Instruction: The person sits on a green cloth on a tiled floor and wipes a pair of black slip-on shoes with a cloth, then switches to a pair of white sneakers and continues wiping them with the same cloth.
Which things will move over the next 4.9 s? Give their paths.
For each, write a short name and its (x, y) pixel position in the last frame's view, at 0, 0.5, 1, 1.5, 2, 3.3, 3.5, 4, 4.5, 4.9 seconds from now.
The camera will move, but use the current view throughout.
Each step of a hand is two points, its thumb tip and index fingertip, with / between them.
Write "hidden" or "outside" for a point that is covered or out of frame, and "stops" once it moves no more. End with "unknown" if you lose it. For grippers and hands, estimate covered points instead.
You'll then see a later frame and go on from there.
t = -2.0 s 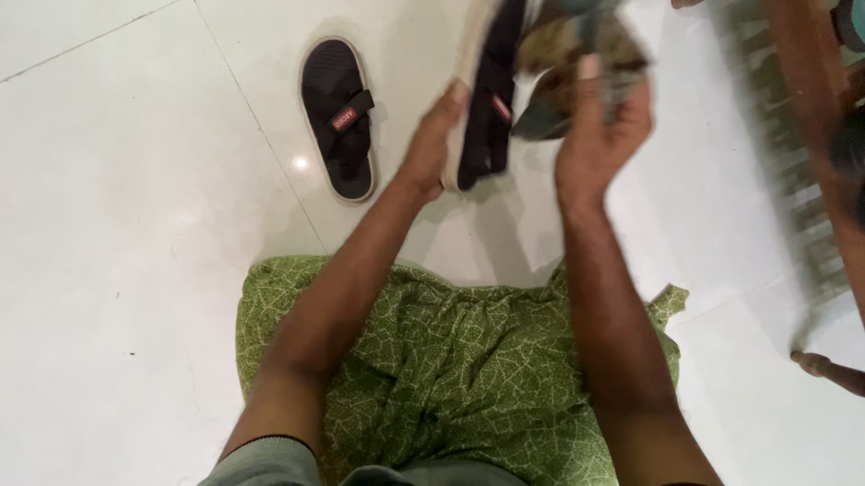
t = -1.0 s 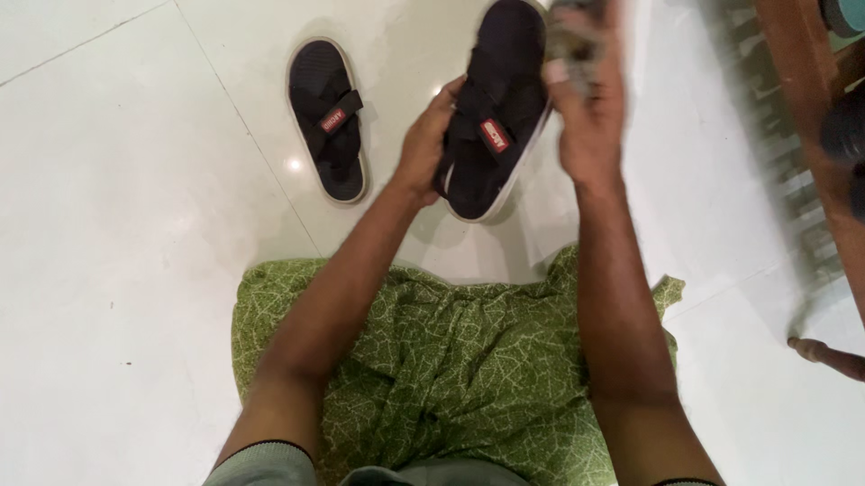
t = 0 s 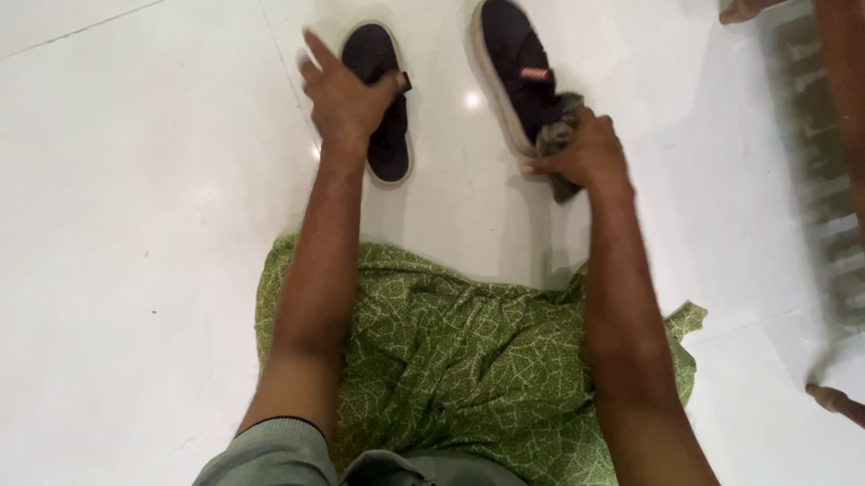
black sandal with red label: (519, 78) (472, 84) stops
black sandal with red label: (378, 103) (455, 108) (454, 113) (459, 106) (436, 95) (453, 107) (458, 103) (451, 102) (435, 92) (411, 84)
olive-brown wiping rag: (562, 140) (568, 75) (450, 44) outside (514, 2) (462, 33) (487, 48) (487, 29) (458, 45) (447, 137)
left hand: (399, 83)/(305, 32) (465, 124)/(448, 84) (417, 74)/(466, 54) (439, 73)/(475, 50) (399, 57)/(461, 38) (429, 71)/(471, 55) (431, 66)/(479, 49) (427, 67)/(473, 49) (402, 51)/(455, 34) (366, 61)/(420, 43)
right hand: (531, 172)/(568, 123) (585, 62)/(591, 30) (442, 107)/(448, 47) (479, 53)/(488, 14) (529, 26)/outside (450, 49)/(460, 41) (484, 39)/(482, 33) (470, 69)/(469, 17) (469, 63)/(475, 5) (462, 173)/(431, 156)

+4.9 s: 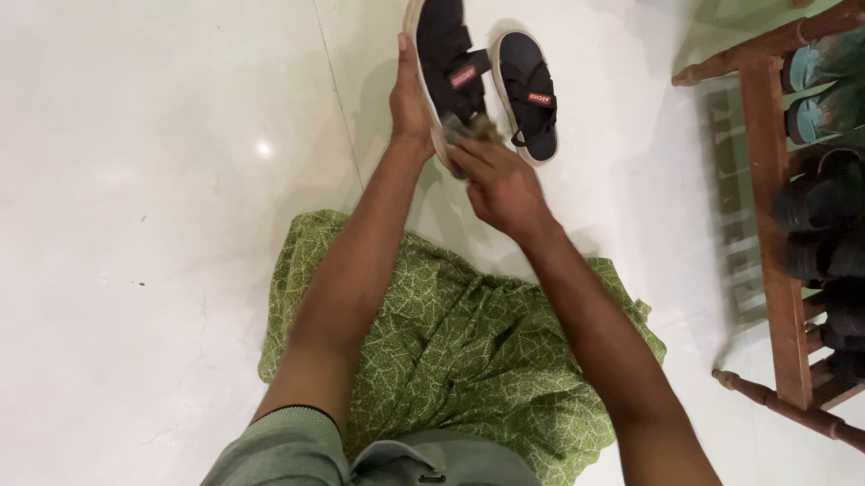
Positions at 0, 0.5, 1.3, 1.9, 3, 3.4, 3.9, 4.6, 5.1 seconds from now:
black sandal with red label: (449, 76) (480, 140) (492, 135) (449, 92) (456, 100) (468, 115) (475, 122) (469, 124) (439, 95)
olive-brown wiping rag: (470, 136) (542, 68) (549, 101) (504, 141) (458, 77) (490, 49) (467, 97) (471, 107) (480, 165)
left hand: (399, 42)/(453, 36) (470, 94)/(494, 108) (484, 93)/(481, 121) (416, 60)/(427, 59) (412, 68)/(462, 63) (442, 81)/(478, 69) (436, 75)/(483, 71) (434, 80)/(476, 85) (388, 58)/(441, 46)
right hand: (478, 174)/(452, 153) (546, 117)/(557, 63) (552, 104)/(565, 65) (473, 159)/(492, 106) (452, 117)/(449, 84) (491, 59)/(501, 32) (483, 112)/(470, 89) (473, 130)/(464, 111) (477, 177)/(483, 153)

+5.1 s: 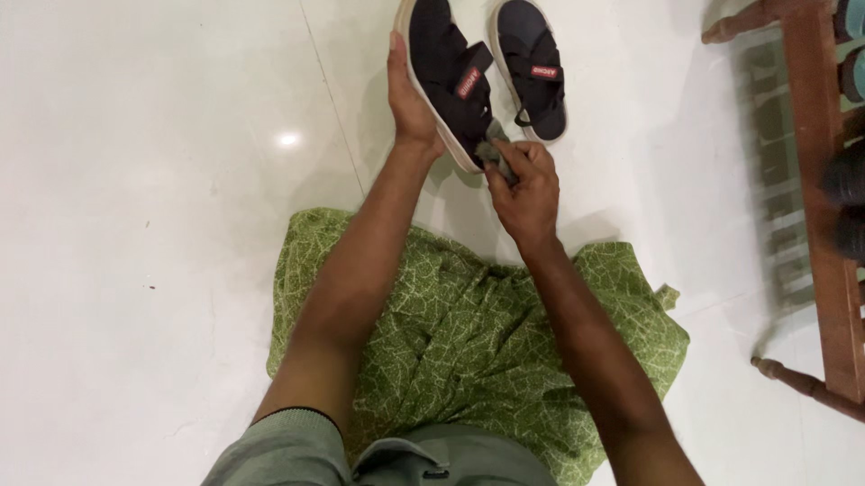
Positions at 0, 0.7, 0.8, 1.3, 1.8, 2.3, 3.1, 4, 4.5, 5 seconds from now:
black sandal with red label: (449, 78) (475, 86) (464, 81) (469, 87) (457, 80) (465, 90) (461, 93) (466, 92) (477, 89) (482, 102)
olive-brown wiping rag: (495, 151) (502, 118) (498, 111) (492, 136) (482, 125) (477, 77) (477, 96) (488, 138) (510, 60) (488, 117)
left hand: (394, 42)/(449, 25) (424, 52)/(478, 35) (408, 42)/(464, 27) (411, 46)/(484, 37) (397, 41)/(454, 22) (414, 54)/(469, 40) (415, 55)/(471, 45) (423, 59)/(477, 54) (453, 86)/(476, 50) (469, 92)/(501, 55)
right hand: (492, 164)/(498, 139) (496, 121)/(494, 92) (493, 122)/(493, 75) (500, 142)/(498, 113) (491, 135)/(490, 117) (489, 83)/(487, 64) (483, 93)/(482, 80) (502, 131)/(503, 113) (536, 54)/(522, 18) (459, 152)/(487, 105)

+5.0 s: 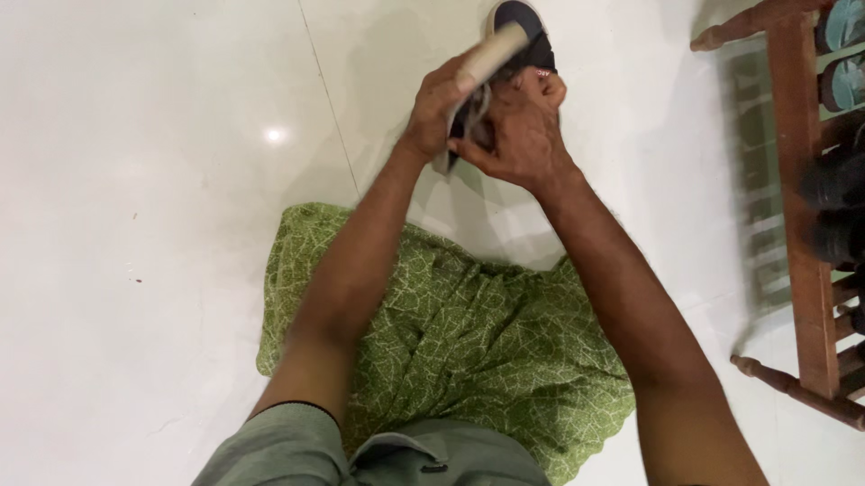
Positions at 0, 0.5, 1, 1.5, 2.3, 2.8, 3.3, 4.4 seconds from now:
olive-brown wiping rag: (480, 111) (482, 89) (489, 89) (495, 70) (500, 67) (466, 49) (470, 35) (470, 36)
left hand: (461, 85)/(493, 48) (443, 57)/(490, 57) (433, 48)/(484, 41) (425, 33)/(482, 28) (429, 47)/(471, 33) (415, 42)/(461, 26) (439, 49)/(488, 44) (432, 52)/(485, 53)
right hand: (452, 146)/(479, 99) (457, 155)/(471, 84) (468, 126)/(482, 62) (478, 138)/(489, 121) (490, 134)/(511, 101) (504, 128)/(502, 118) (494, 134)/(476, 100) (422, 138)/(457, 78)

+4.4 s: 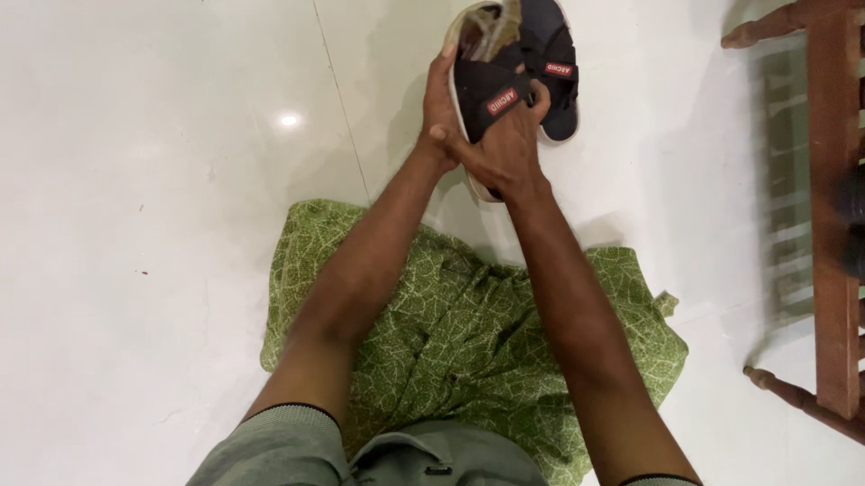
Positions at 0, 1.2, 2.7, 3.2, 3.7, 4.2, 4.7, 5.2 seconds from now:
black sandal with red label: (487, 100) (471, 85) (458, 82) (485, 87) (509, 143) (414, 41) (509, 116) (497, 94)
olive-brown wiping rag: (489, 32) (494, 131) (492, 134) (623, 119) (561, 60) (560, 129) (544, 73) (615, 97)
left hand: (450, 48)/(504, 50) (425, 32)/(470, 21) (403, 46)/(451, 27) (445, 66)/(479, 47) (491, 94)/(526, 81) (328, 8)/outside (480, 55)/(518, 79) (455, 45)/(504, 37)
right hand: (437, 136)/(474, 75) (456, 217)/(476, 158) (493, 186)/(487, 172) (688, 134)/(665, 126) (518, 119)/(511, 84) (574, 141)/(558, 136) (535, 104)/(515, 96) (624, 106)/(635, 64)

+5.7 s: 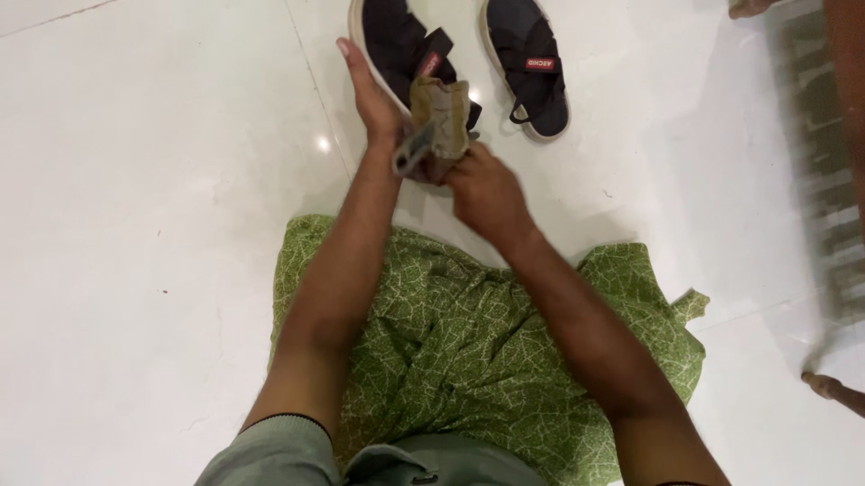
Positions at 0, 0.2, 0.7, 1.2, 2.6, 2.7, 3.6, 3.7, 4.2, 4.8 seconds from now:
black sandal with red label: (412, 65) (434, 76) (484, 160) (444, 95) (467, 97) (451, 86) (437, 84) (444, 82) (451, 93) (492, 144)
olive-brown wiping rag: (437, 127) (495, 130) (547, 85) (486, 89) (544, 123) (546, 124) (439, 93) (469, 128) (426, 85) (504, 87)
left hand: (341, 45)/(394, 19) (359, 50)/(412, 39) (493, 114)/(493, 136) (420, 57)/(455, 64) (369, 59)/(401, 27) (362, 53)/(379, 15) (398, 53)/(428, 20) (393, 49)/(419, 17) (383, 62)/(405, 32) (430, 67)/(482, 78)
right hand: (462, 180)/(442, 183) (540, 140)/(524, 140) (569, 82)/(578, 43) (502, 158)/(486, 126) (528, 146)/(537, 91) (521, 128)/(542, 95) (446, 109)/(434, 92) (471, 121)/(460, 105) (445, 131)/(426, 110) (517, 116)/(521, 85)

